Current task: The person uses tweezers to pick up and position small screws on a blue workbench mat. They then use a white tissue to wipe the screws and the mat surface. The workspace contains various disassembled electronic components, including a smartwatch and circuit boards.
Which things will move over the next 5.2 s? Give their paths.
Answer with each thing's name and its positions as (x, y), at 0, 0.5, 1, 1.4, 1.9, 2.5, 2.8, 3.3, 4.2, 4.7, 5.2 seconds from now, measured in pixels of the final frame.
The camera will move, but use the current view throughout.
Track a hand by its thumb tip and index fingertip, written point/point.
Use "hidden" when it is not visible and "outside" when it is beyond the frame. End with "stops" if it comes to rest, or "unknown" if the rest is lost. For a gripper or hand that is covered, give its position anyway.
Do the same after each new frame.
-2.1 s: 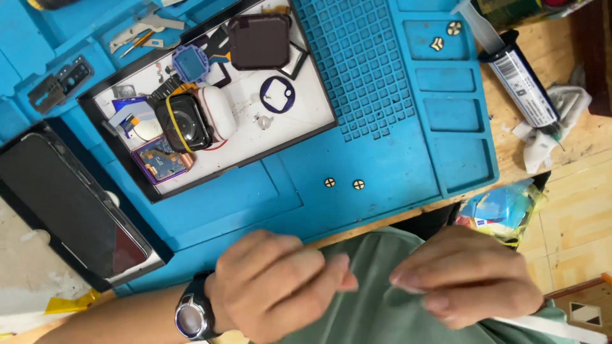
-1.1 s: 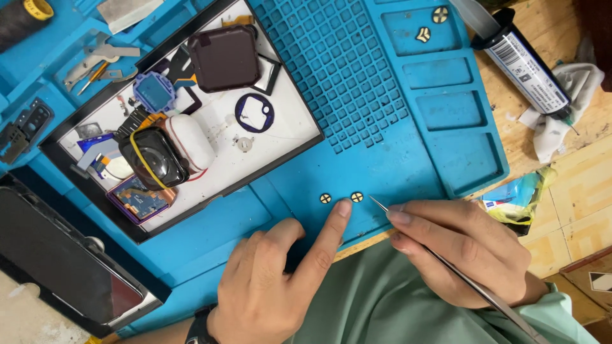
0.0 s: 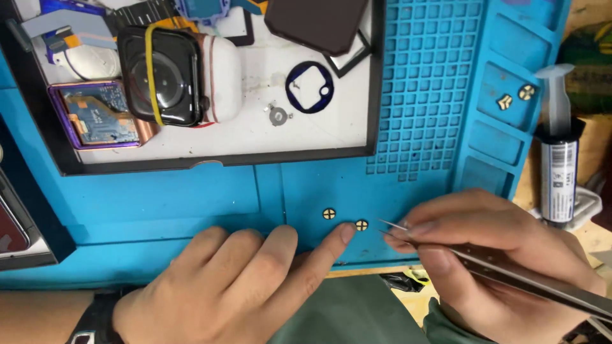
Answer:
metal tweezers: (507, 272) (470, 266) (473, 268) (475, 268) outside outside outside outside (493, 293) outside outside
left hand: (300, 260)/(347, 231) (319, 248)/(353, 225) (321, 250)/(354, 227) (320, 248)/(354, 225) outside/(332, 307) outside outside outside (345, 273)/(349, 245) outside/(385, 335) outside
right hand: (423, 245)/(409, 227) (413, 257)/(408, 226) (414, 257)/(406, 225) (418, 260)/(406, 226) outside/(490, 317) outside outside outside (414, 265)/(422, 244) outside outside

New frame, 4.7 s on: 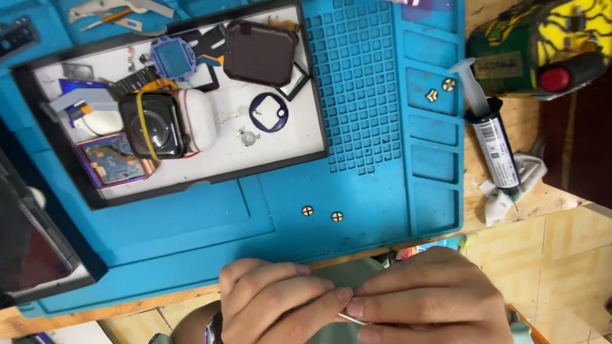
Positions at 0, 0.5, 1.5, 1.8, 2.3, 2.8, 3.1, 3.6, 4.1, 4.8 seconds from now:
metal tweezers: (356, 320) outside outside outside outside outside outside outside outside outside
white tissue: (516, 187) (516, 187) (516, 187) (531, 183) (546, 239) (453, 301) (448, 313) (446, 326) outside outside
left hand: (323, 312)/(349, 293) outside (597, 320)/(597, 308) (597, 298)/(580, 294) outside outside outside outside outside outside
right hand: (382, 337)/(358, 332) outside outside outside outside outside outside outside outside outside

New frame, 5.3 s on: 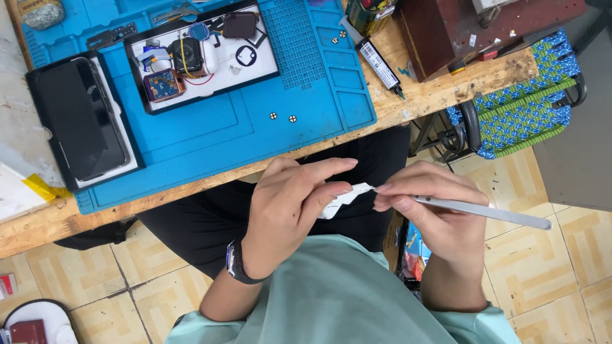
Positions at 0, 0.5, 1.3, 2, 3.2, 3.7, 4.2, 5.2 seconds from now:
metal tweezers: (459, 205) (457, 226) (408, 165) (402, 157) (383, 143) (368, 151) (361, 214) (337, 229)
white tissue: (344, 199) (355, 205) (310, 179) (315, 173) (310, 155) (297, 171) (300, 212) (285, 193)
left hand: (346, 189)/(349, 164) (345, 205)/(354, 191) (303, 183)/(301, 183) (312, 175)/(310, 177) (301, 167)/(306, 157) (273, 169)/(271, 148) (289, 217)/(291, 204) (285, 191)/(307, 187)
right hand: (392, 199)/(383, 192) (386, 207)/(379, 199) (362, 170)/(352, 161) (348, 161)/(341, 158) (327, 160)/(326, 157) (338, 170)/(326, 174) (344, 213)/(334, 199) (313, 209)/(302, 207)

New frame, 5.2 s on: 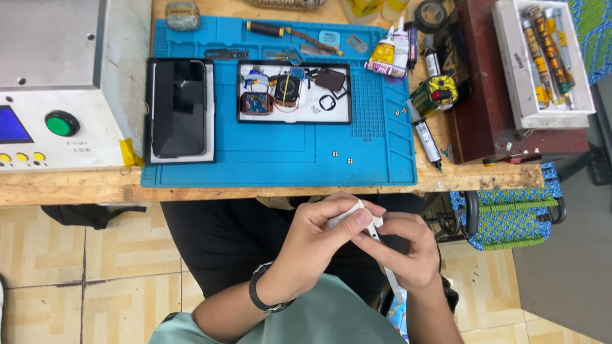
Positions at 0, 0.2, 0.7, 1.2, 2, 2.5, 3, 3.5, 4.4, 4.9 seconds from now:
metal tweezers: (384, 260) (393, 268) (385, 275) (395, 267) (420, 174) (395, 160) (389, 160) (388, 163) stops
white tissue: (356, 216) (367, 223) (376, 223) (384, 222) (382, 172) (361, 164) (358, 165) stops
left hand: (367, 213)/(381, 215) (374, 222)/(391, 223) (381, 222)/(389, 214) (377, 226)/(386, 211) (347, 167)/(347, 156) (326, 160)/(340, 149) (338, 168)/(327, 150) (330, 162)/(337, 149) (336, 159)/(327, 150) (335, 160)/(327, 151)
right hand: (364, 238)/(360, 232) (376, 278)/(384, 256) (370, 234)/(388, 235) (375, 221)/(379, 215) (385, 178)/(388, 170) (370, 168)/(360, 161) (370, 170)/(358, 161) (371, 175)/(360, 164) (368, 182)/(359, 164) (367, 176)/(358, 165)

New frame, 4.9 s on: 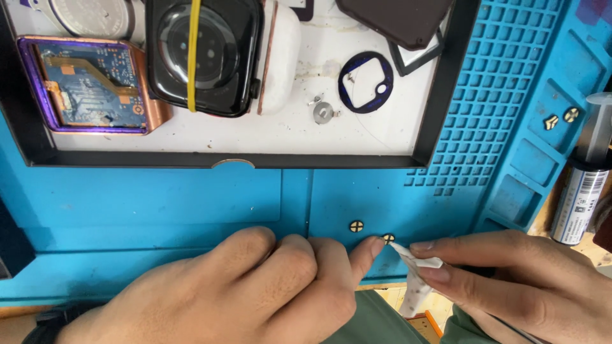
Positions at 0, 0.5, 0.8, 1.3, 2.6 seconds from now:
left hand: (369, 265)/(349, 248) (375, 264)/(342, 252) (382, 256)/(329, 256) (375, 267)/(340, 254) (369, 258)/(354, 242)

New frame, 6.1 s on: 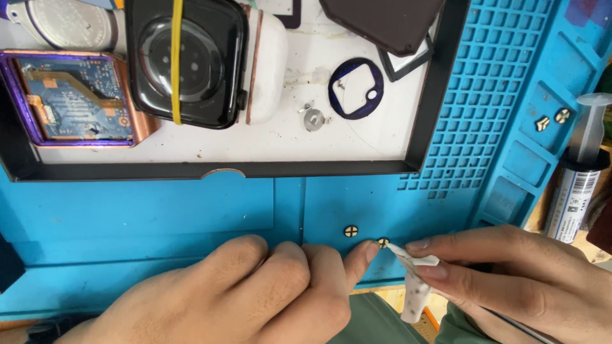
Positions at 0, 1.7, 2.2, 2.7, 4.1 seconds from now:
left hand: (360, 271)/(351, 250) (366, 264)/(332, 256) (370, 264)/(328, 261) (369, 262)/(336, 256) (368, 261)/(342, 247)

